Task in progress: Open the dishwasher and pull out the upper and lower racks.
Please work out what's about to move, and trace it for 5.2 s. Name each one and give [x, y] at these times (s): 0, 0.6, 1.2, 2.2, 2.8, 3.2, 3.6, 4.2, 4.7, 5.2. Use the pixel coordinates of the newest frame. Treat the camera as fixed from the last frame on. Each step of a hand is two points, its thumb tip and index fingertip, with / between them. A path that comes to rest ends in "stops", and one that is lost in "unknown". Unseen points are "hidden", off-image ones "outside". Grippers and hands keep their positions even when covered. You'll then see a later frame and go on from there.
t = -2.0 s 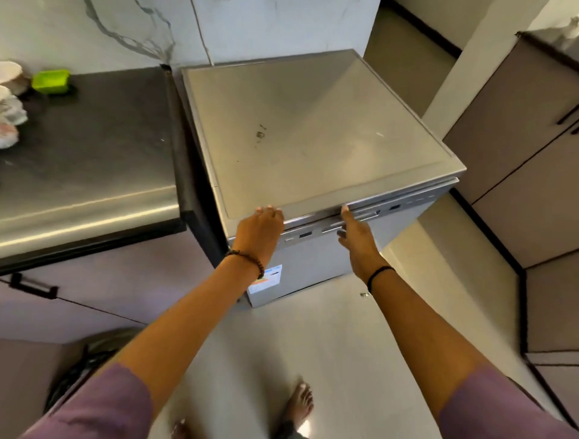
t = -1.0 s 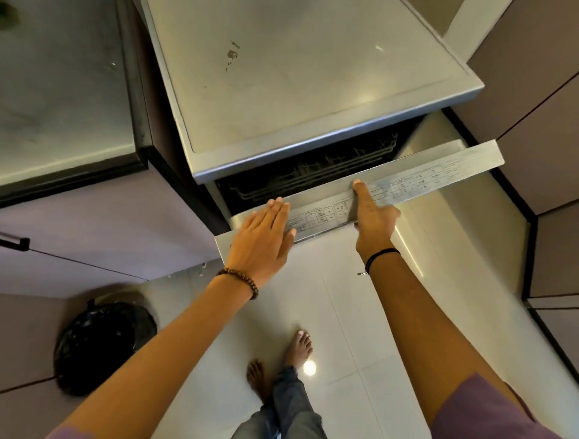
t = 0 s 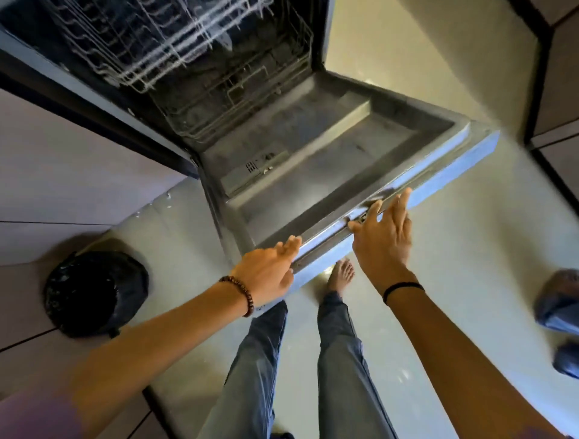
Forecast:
stainless steel dishwasher door: [335, 172] [325, 194] [309, 195] [304, 188] [310, 192] stops
upper wire dishwasher rack: [154, 27] [154, 27] [154, 27] [154, 27] [154, 27] [154, 27] outside [212, 28] [225, 30] [250, 57]
left hand: [291, 263]/[300, 230] [326, 284]/[332, 262] [315, 281]/[329, 262] [314, 273]/[320, 258] [265, 184]/[263, 158] [173, 79]/[166, 37] [163, 64]/[154, 49] [216, 141]/[221, 134] [232, 147]/[236, 166] [261, 193]/[262, 189]
right hand: [358, 222]/[377, 202] [370, 259]/[379, 250] [365, 267]/[371, 247] [350, 259]/[354, 252] [265, 173]/[266, 166] [195, 48]/[182, 17] [202, 58]/[193, 30] [252, 123]/[256, 117] [268, 127]/[277, 120] [303, 160]/[305, 158]

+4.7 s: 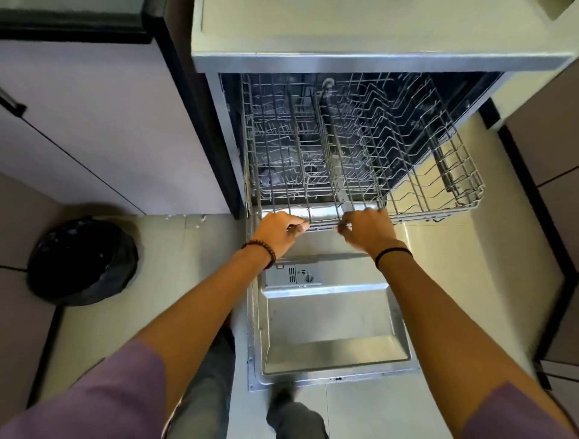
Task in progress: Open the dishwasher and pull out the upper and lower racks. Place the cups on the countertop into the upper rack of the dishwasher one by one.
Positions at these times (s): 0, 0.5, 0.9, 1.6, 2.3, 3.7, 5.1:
upper wire dishwasher rack: [348, 149] [353, 172] [362, 223] [360, 218] stops
left hand: [307, 223]/[298, 237] [310, 271]/[309, 268] [306, 352]/[313, 343] [287, 331]/[293, 319] [44, 100]/[66, 100] outside outside
right hand: [338, 224]/[346, 222] [354, 265]/[355, 263] [354, 334]/[356, 327] [331, 333]/[333, 329] [49, 99]/[63, 107] outside outside/[20, 8]

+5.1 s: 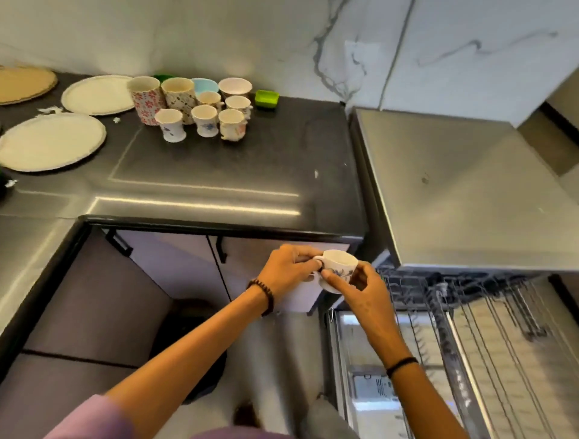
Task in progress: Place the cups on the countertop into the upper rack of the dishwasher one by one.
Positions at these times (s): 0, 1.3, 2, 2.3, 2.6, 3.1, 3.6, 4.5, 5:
small white footed cup with dark floral print: [337, 270] [425, 286] [416, 290] stops
small white cup with orange print: [233, 125] [233, 125] [233, 125] [233, 125] [233, 125] [233, 125] [233, 125] [244, 130] [319, 174]
left hand: [321, 261]/[328, 255] [402, 317]/[403, 295] [398, 322]/[399, 301] [402, 330]/[405, 316] [388, 319]/[387, 302] [293, 241]/[289, 223] [198, 155]/[198, 144] [243, 141]/[236, 121] [315, 187]/[313, 170]
right hand: [329, 276]/[341, 261] [418, 284]/[427, 283] [412, 299]/[419, 292] [413, 310]/[416, 307] [396, 304]/[395, 299] [301, 229]/[301, 223] [222, 141]/[235, 137] [228, 131]/[249, 123] [303, 176]/[327, 166]

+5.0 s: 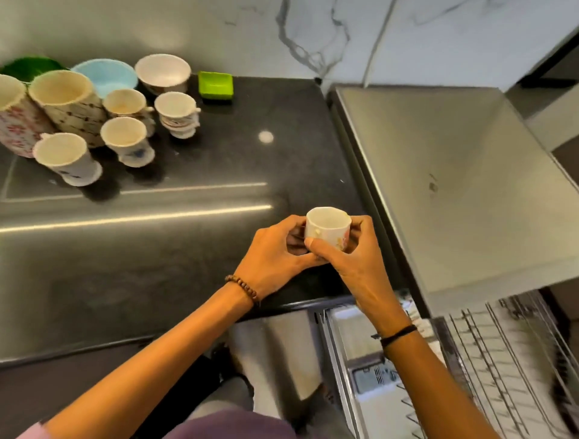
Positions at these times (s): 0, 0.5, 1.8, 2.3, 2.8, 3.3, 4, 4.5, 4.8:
small white cup with orange print: [327, 230] [468, 350] [421, 313] [415, 320] [417, 323] [432, 328] stops
left hand: [330, 258]/[318, 224] [487, 392]/[459, 343] [420, 358]/[417, 328] [420, 359]/[417, 328] [418, 361]/[415, 330] [425, 357]/[419, 328] [249, 270]/[227, 240] [91, 195]/[58, 170] [88, 161]/[42, 139]
right hand: [309, 242]/[339, 217] [463, 370]/[477, 338] [414, 325]/[433, 306] [407, 320]/[425, 307] [421, 312]/[427, 328] [422, 358]/[421, 357] [262, 264]/[261, 246] [98, 192]/[104, 169] [95, 189]/[65, 137]

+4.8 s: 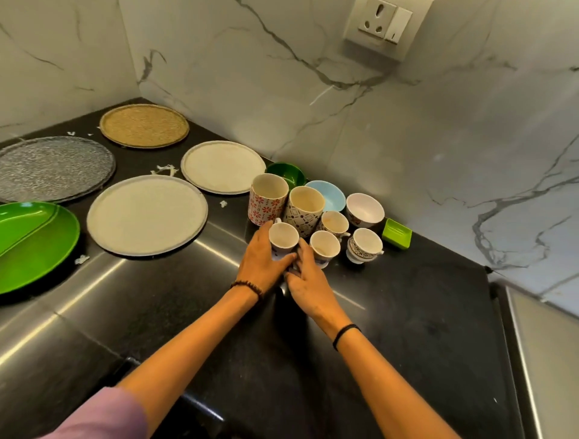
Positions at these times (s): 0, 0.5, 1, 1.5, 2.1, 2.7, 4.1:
small white footed cup with blue flower: [283, 240] [307, 275] [434, 407] outside outside outside outside
left hand: [295, 255]/[280, 226] [326, 294]/[306, 256] outside/[435, 381] outside outside outside outside
right hand: [289, 278]/[295, 234] [332, 276]/[327, 270] [460, 400]/[436, 394] outside outside outside outside

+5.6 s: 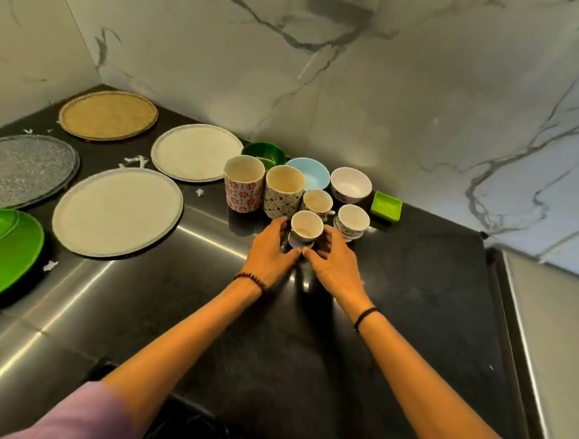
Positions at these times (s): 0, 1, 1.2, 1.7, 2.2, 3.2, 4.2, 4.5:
small white footed cup with blue print: [305, 230] [470, 418] outside outside outside outside outside outside
left hand: [306, 250]/[293, 222] [453, 405]/[429, 370] outside outside outside outside outside outside
right hand: [301, 248]/[316, 227] [418, 404]/[446, 374] outside outside outside outside outside outside

